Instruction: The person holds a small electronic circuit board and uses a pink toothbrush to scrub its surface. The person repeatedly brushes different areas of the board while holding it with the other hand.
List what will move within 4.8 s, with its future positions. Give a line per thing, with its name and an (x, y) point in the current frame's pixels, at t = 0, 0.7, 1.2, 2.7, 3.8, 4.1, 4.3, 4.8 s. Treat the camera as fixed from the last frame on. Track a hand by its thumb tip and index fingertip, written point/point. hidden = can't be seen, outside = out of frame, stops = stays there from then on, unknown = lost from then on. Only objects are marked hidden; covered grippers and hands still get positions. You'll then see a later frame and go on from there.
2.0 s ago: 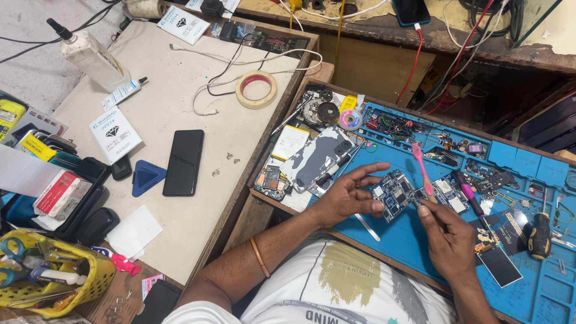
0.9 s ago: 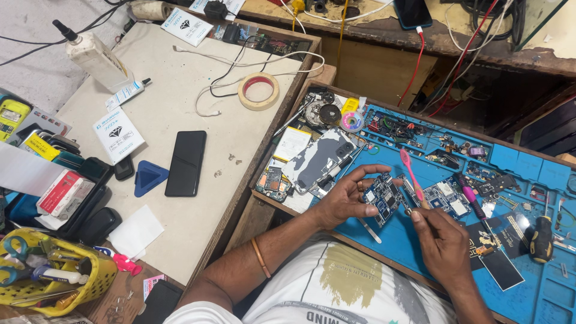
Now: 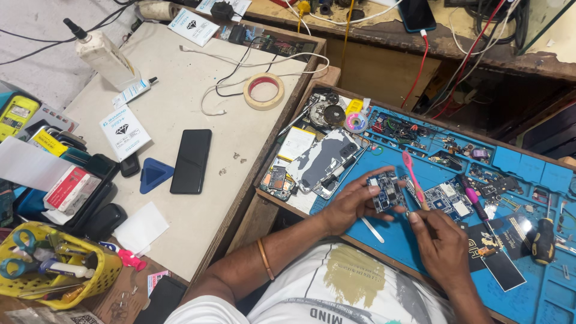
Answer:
small blue circuit board: (385, 192) (406, 198) (398, 188) (405, 191) (400, 189) (398, 192) (393, 194) (386, 197)
pink toothbrush: (418, 186) (433, 186) (427, 187) (423, 183) (434, 184) (432, 184) (427, 184) (421, 186)
left hand: (377, 187)/(392, 168) (383, 190)/(395, 177) (369, 180)/(383, 163) (376, 185)/(387, 171) (379, 192)/(385, 173) (382, 202)/(384, 178) stops
right hand: (415, 216)/(415, 215) (415, 221)/(428, 218) (415, 221)/(422, 221) (428, 218)/(421, 225) (422, 215)/(427, 213) (421, 215)/(425, 214) (417, 218)/(421, 216) (413, 219)/(416, 218)

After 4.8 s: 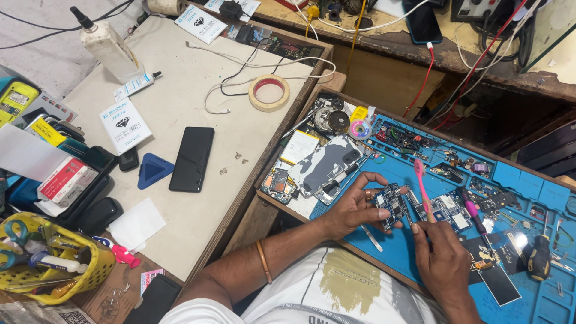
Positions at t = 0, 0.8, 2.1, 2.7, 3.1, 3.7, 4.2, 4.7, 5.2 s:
small blue circuit board: (390, 204) (391, 204) (382, 201) (393, 218) (396, 218) (410, 220) stops
pink toothbrush: (425, 195) (418, 196) (415, 197) (422, 194) (420, 195) (436, 191) stops
left hand: (384, 213)/(386, 184) (388, 208)/(388, 183) (378, 194)/(395, 181) (381, 194)/(410, 201) (383, 194)/(406, 195) (386, 199)/(403, 205) (389, 206)/(398, 211) (391, 209)/(395, 217) (391, 208)/(388, 222)
right hand: (415, 228)/(418, 226) (412, 229)/(415, 227) (404, 234)/(412, 229) (412, 231)/(417, 225) (413, 236)/(415, 234) (434, 226)/(426, 231) stops

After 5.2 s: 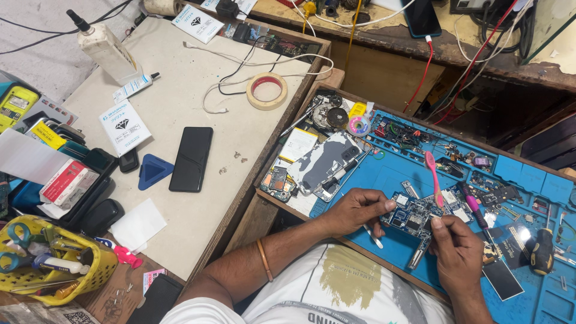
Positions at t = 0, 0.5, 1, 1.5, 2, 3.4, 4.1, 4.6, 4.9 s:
small blue circuit board: (412, 218) (412, 217) (410, 215) (407, 209) (400, 185) (404, 190) (390, 210) (378, 192) (374, 187)
pink toothbrush: (436, 187) (435, 187) (434, 187) (431, 186) (425, 193) (435, 188) (413, 194) (429, 189) (421, 192)
left hand: (390, 205)/(387, 219) (391, 205)/(383, 223) (391, 204)/(390, 218) (386, 196)/(395, 201) (373, 179)/(380, 184) (380, 191)/(381, 198) (382, 228)/(395, 195) (367, 181)/(385, 180) (357, 170)/(390, 182)
right hand: (437, 222)/(428, 227) (436, 222)/(427, 228) (434, 222)/(427, 229) (429, 224)/(424, 225) (419, 226)/(416, 225) (421, 224)/(427, 215) (415, 230)/(408, 221) (420, 226)/(417, 214) (423, 230)/(426, 207)

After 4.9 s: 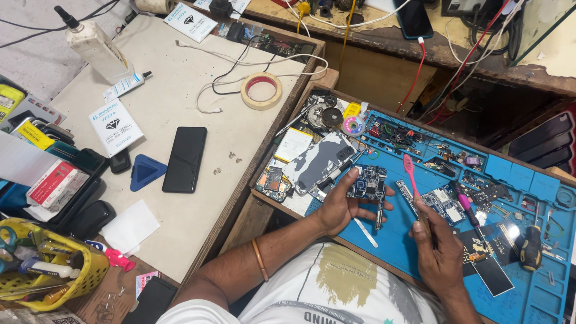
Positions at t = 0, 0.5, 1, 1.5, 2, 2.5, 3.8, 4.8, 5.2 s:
small blue circuit board: (369, 184) (367, 179) (369, 180) (372, 179) (377, 187) (381, 187) (362, 184) (378, 199) (380, 201)
pink toothbrush: (415, 189) (415, 193) (393, 199) (379, 206) (404, 193) (392, 217) (438, 193) (387, 211) (387, 213)
left hand: (352, 168)/(384, 179) (344, 162)/(383, 173) (339, 161)/(385, 173) (347, 165)/(388, 173) (378, 214)/(384, 158) (376, 215)/(389, 161) (337, 161)/(391, 184) (362, 184)/(391, 202) (366, 186)/(391, 202)
right hand: (417, 226)/(419, 205) (418, 226)/(430, 201) (402, 226)/(404, 205) (392, 231)/(393, 209) (417, 223)/(419, 203) (410, 238)/(408, 218) (435, 225)/(435, 213) (392, 230)/(394, 220) (393, 229)/(394, 219)

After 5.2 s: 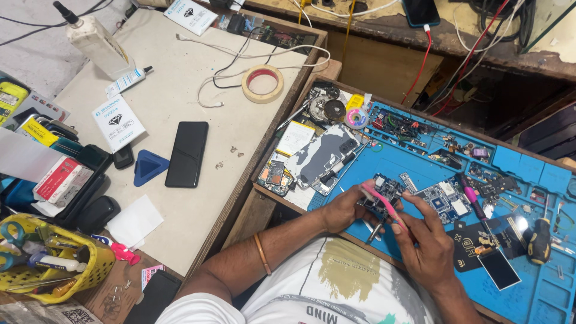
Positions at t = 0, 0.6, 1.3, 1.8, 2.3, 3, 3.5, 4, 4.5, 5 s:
small blue circuit board: (383, 195) (382, 198) (367, 183) (367, 186) (368, 186) (370, 185) (373, 186) (367, 179) stops
pink toothbrush: (390, 207) (379, 216) (418, 194) (402, 196) (393, 195) (406, 192) (419, 181) (408, 183) (393, 195) (391, 196)
left hand: (368, 180)/(394, 196) (369, 184)/(392, 208) (345, 160)/(390, 177) (344, 156)/(391, 181) (346, 158)/(390, 176) (352, 158)/(387, 163) (354, 160)/(388, 168) (382, 187)/(383, 165) stops
right hand: (396, 224)/(397, 213) (388, 229)/(391, 217) (423, 219)/(428, 199) (418, 220)/(420, 201) (407, 220)/(408, 200) (417, 217)/(419, 197) (416, 219)/(411, 202) (420, 220)/(423, 199) (409, 225)/(408, 208) (407, 227)/(404, 215)

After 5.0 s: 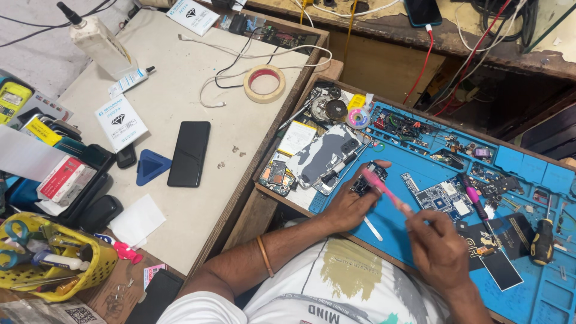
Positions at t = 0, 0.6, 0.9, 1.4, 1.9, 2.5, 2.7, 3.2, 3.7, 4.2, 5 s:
small blue circuit board: (369, 179) (357, 163) (358, 162) (359, 162) (345, 149) (381, 183) (384, 184) (386, 191) (370, 170) (343, 142) (361, 143)
pink toothbrush: (392, 196) (413, 183) (405, 183) (397, 193) (388, 200) (408, 183) (405, 183) (412, 182) (419, 179) (399, 195) (403, 191)
left hand: (380, 190)/(384, 165) (322, 149)/(367, 140) (326, 149)/(366, 139) (336, 148)/(370, 138) (320, 140)/(348, 122) (365, 185)/(385, 158) (373, 199)/(388, 161) (390, 220)/(390, 167) (365, 187)/(370, 142) (337, 155)/(341, 119) (352, 156)/(364, 122)
right hand: (409, 227)/(405, 215) (424, 216)/(426, 196) (418, 217)/(419, 195) (412, 223)/(409, 201) (412, 235)/(401, 214) (401, 223)/(403, 216) (403, 221)/(401, 215) (405, 220)/(404, 212) (412, 217)/(409, 204) (412, 223)/(411, 201) (413, 223)/(414, 201)

